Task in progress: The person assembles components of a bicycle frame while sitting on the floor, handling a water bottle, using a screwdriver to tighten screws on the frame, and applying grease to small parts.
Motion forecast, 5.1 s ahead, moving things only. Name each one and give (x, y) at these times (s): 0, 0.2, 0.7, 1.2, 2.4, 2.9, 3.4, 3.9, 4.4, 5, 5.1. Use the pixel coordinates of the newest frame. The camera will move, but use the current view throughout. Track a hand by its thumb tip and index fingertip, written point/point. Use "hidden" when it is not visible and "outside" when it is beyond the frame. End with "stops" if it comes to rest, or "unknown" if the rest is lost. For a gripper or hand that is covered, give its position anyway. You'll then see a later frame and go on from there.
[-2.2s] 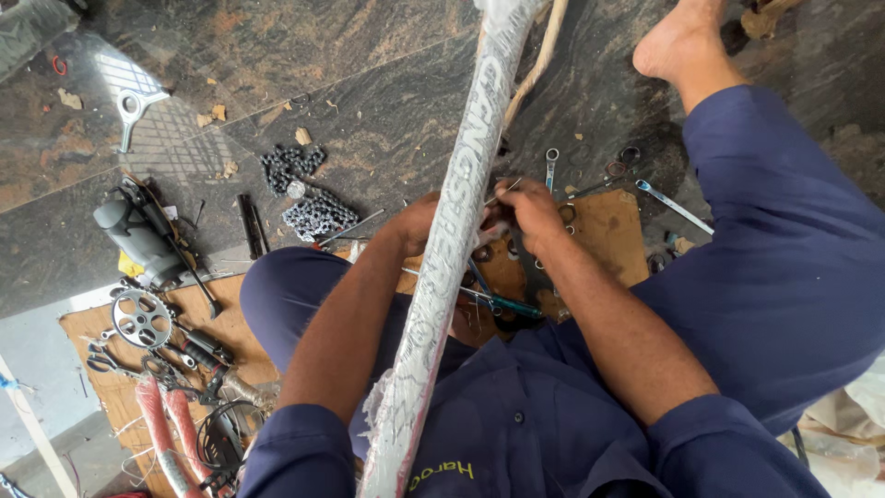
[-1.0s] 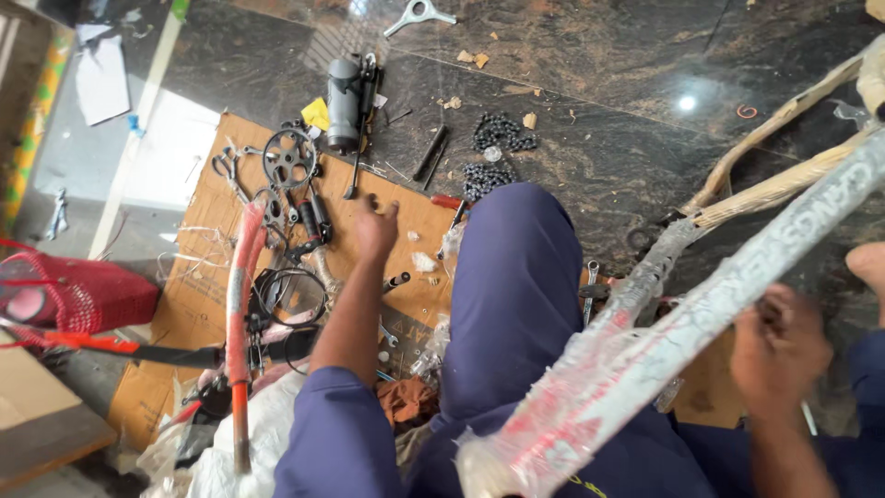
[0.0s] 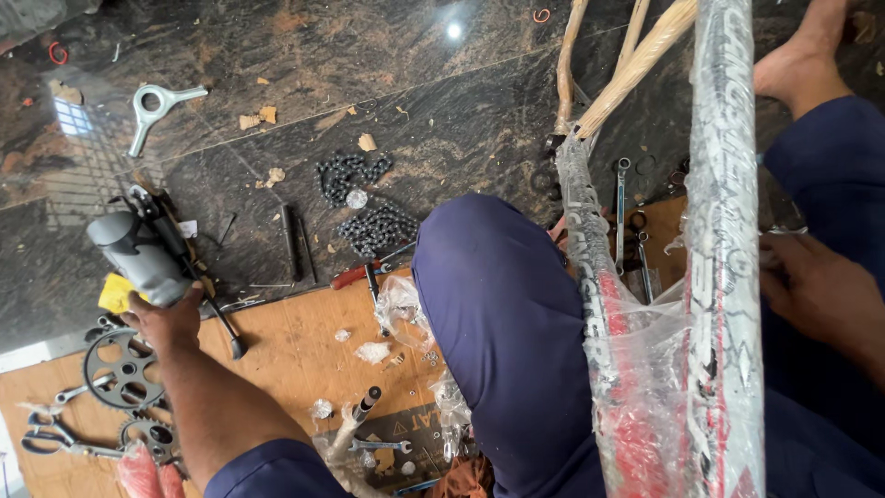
grey water bottle: (135, 256) (129, 258) (155, 344) (580, 273) outside (397, 420) (461, 355) (525, 357) (512, 363) (484, 383) (491, 401)
black bottle cap: (130, 338) (161, 346) (220, 360) (430, 393) outside (585, 372) (617, 356) (675, 351) (727, 354) (652, 358) (632, 347)
left hand: (201, 286)/(125, 293) (185, 286)/(133, 297) (174, 287)/(177, 306) outside/(511, 368) outside outside/(834, 496) outside outside/(827, 454) (735, 475)/(849, 473) outside outside
right hand: (756, 274)/(762, 242) (740, 293)/(739, 252) (743, 302)/(744, 256) outside (579, 331)/(577, 278) outside/(745, 430) outside outside outside/(737, 373) outside outside

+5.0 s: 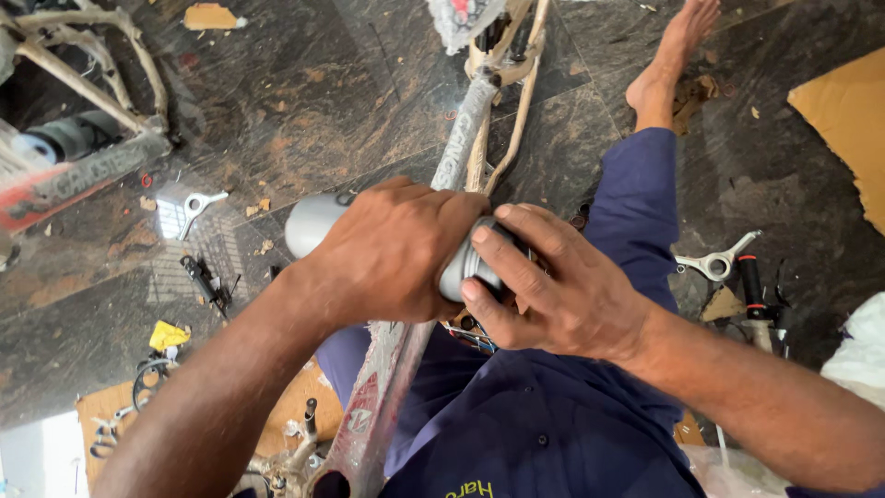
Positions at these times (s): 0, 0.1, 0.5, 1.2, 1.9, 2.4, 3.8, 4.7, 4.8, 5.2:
grey water bottle: (366, 245) (369, 253) (349, 263) (360, 209) (323, 165) (171, 318) (419, 209) (423, 207) (425, 209) (433, 196)
black bottle cap: (501, 266) (492, 263) (483, 270) (456, 124) (430, 51) (157, 241) (564, 237) (563, 246) (560, 247) (579, 237)
left hand: (460, 291)/(474, 213) (447, 304)/(455, 224) (429, 309)/(426, 242) (449, 228)/(462, 196) (423, 182)/(436, 130) (290, 339)/(230, 285) (498, 264)/(519, 168) (493, 275)/(506, 199) (496, 276)/(514, 201) (516, 228)/(526, 194)
right hand: (484, 280)/(460, 282) (471, 301)/(465, 272) (468, 313)/(445, 299) (545, 186)/(500, 187) (569, 182)/(532, 194) (587, 229)/(584, 225) (536, 282)/(561, 198) (547, 288)/(545, 233) (539, 292)/(543, 226) (565, 265)/(570, 190)

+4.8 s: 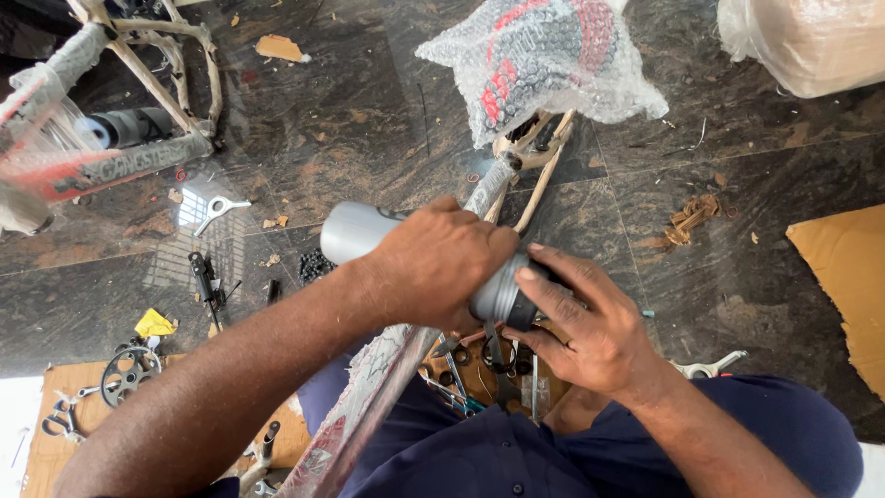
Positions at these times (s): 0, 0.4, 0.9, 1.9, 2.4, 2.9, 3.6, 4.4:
grey water bottle: (412, 257) (420, 246) (422, 251) (420, 218) (415, 235) (334, 163) hidden hidden
black bottle cap: (530, 296) (547, 290) (543, 297) (544, 278) (540, 299) (370, 172) hidden hidden
black bottle cage: (490, 326) (490, 326) (490, 326) (490, 326) (490, 326) (490, 326) (489, 364) (426, 326)
left hand: (473, 322)/(490, 255) (492, 280)/(500, 249) (498, 279)/(497, 261) (518, 240)/(509, 225) (505, 261)/(506, 240) (354, 245)/(332, 155) (254, 418)/(232, 423) (390, 310)/(405, 299)
right hand: (511, 338)/(514, 276) (534, 314)/(541, 249) (525, 321)/(558, 247) (548, 261)/(537, 242) (512, 329)/(569, 249) (570, 231)/(593, 198) (497, 379)/(503, 368) (433, 342)/(424, 304)

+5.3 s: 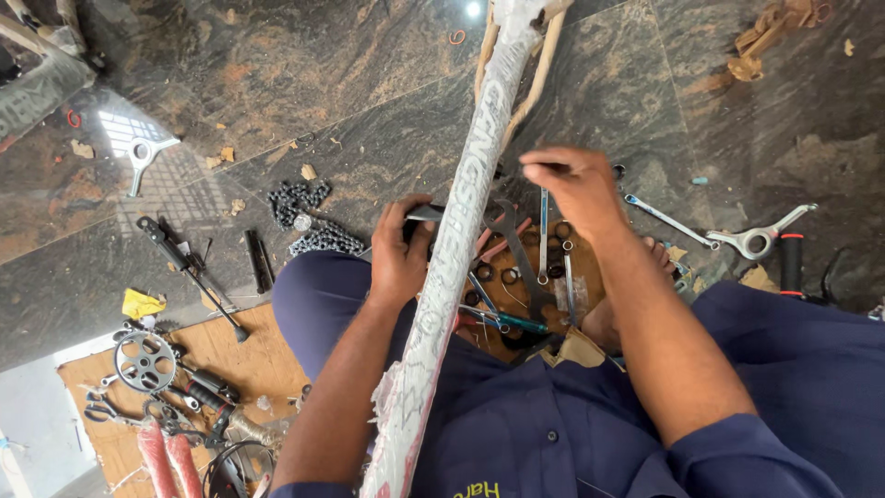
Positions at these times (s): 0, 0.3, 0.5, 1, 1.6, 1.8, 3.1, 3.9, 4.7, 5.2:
black bottle cage: (431, 216) (427, 216) (428, 216) (426, 221) (429, 186) (428, 188) (426, 196) (416, 203) (420, 200) (422, 199)
teal-handled screwdriver: (503, 318) (503, 318) (503, 318) (503, 318) (503, 318) (503, 318) (503, 318) (503, 318) (534, 266) (533, 171)
left hand: (428, 222)/(425, 198) (430, 218)/(433, 195) (431, 222)/(437, 199) (436, 227)/(441, 206) (431, 206)/(425, 191) (434, 209)/(427, 207) (432, 214)/(423, 214) (425, 222)/(412, 218) stops
right hand: (531, 175)/(528, 163) (482, 222)/(488, 206) (482, 222)/(489, 204) (479, 224)/(484, 208) (465, 211)/(461, 204) (465, 211)/(463, 206) (456, 221)/(463, 212) (508, 250)/(514, 248) (545, 268)/(541, 244) (577, 100)/(582, 85)

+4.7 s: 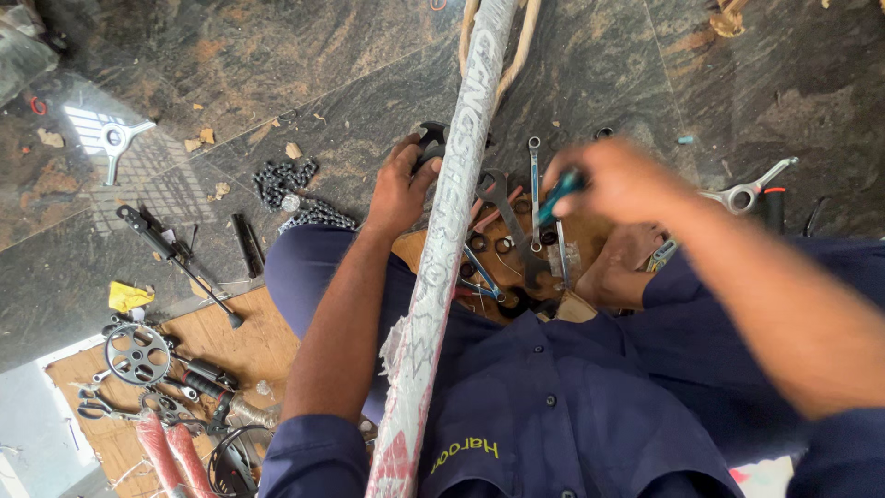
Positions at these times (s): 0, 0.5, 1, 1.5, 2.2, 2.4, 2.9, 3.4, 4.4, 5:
black bottle cage: (433, 142) (435, 143) (438, 147) (436, 149) (436, 145) (434, 147) (433, 146) (435, 144) (430, 155) (434, 162)
teal-handled screwdriver: (556, 201) (572, 81) (553, 77) (539, 87) (530, 90) (530, 87) (526, 74) (537, 65) (566, 61) (566, 65)
left hand: (439, 162)/(427, 160) (439, 166)/(426, 164) (442, 164)/(429, 165) (439, 166)/(427, 166) (439, 163)/(427, 166) (440, 165)/(428, 166) (439, 163)/(426, 165) (441, 164)/(428, 163) (431, 158)/(421, 152) (434, 168)/(442, 173)
right hand: (561, 215)/(557, 191) (614, 26)/(622, 8) (594, 25)/(592, 14) (587, 30)/(582, 27) (581, 30)/(578, 27) (564, 23)/(575, 13) (561, 12)/(561, 8) (552, 26)/(563, 4) (600, 18)/outside (599, 36)/outside

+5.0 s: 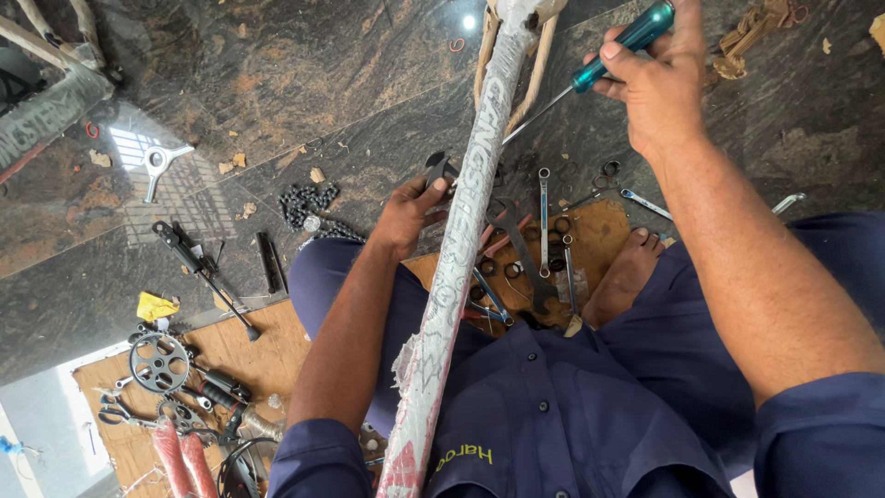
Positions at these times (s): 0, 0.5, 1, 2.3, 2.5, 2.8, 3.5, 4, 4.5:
black bottle cage: (442, 173) (438, 177) (431, 180) (448, 171) (451, 173) (462, 170) (467, 162) stops
teal-handled screwdriver: (578, 84) (585, 71) (610, 121) (531, 164) (539, 166) (541, 169) (548, 170) (545, 177) (523, 170)
left hand: (442, 180)/(450, 185) (449, 199)/(447, 190) (441, 202)/(436, 195) (462, 202)/(461, 187) (470, 216)/(469, 193) (482, 217)/(478, 197) (488, 212)/(490, 186) (488, 214)/(489, 187) (479, 180)/(466, 155)
right hand: (610, 55)/outside (619, 29)/outside (605, 39)/(627, 14) (502, 173)/(506, 172) (517, 185)/(519, 173) (520, 195)/(525, 177) (519, 184)/(524, 167) (519, 188)/(521, 174) (504, 189)/(508, 170)

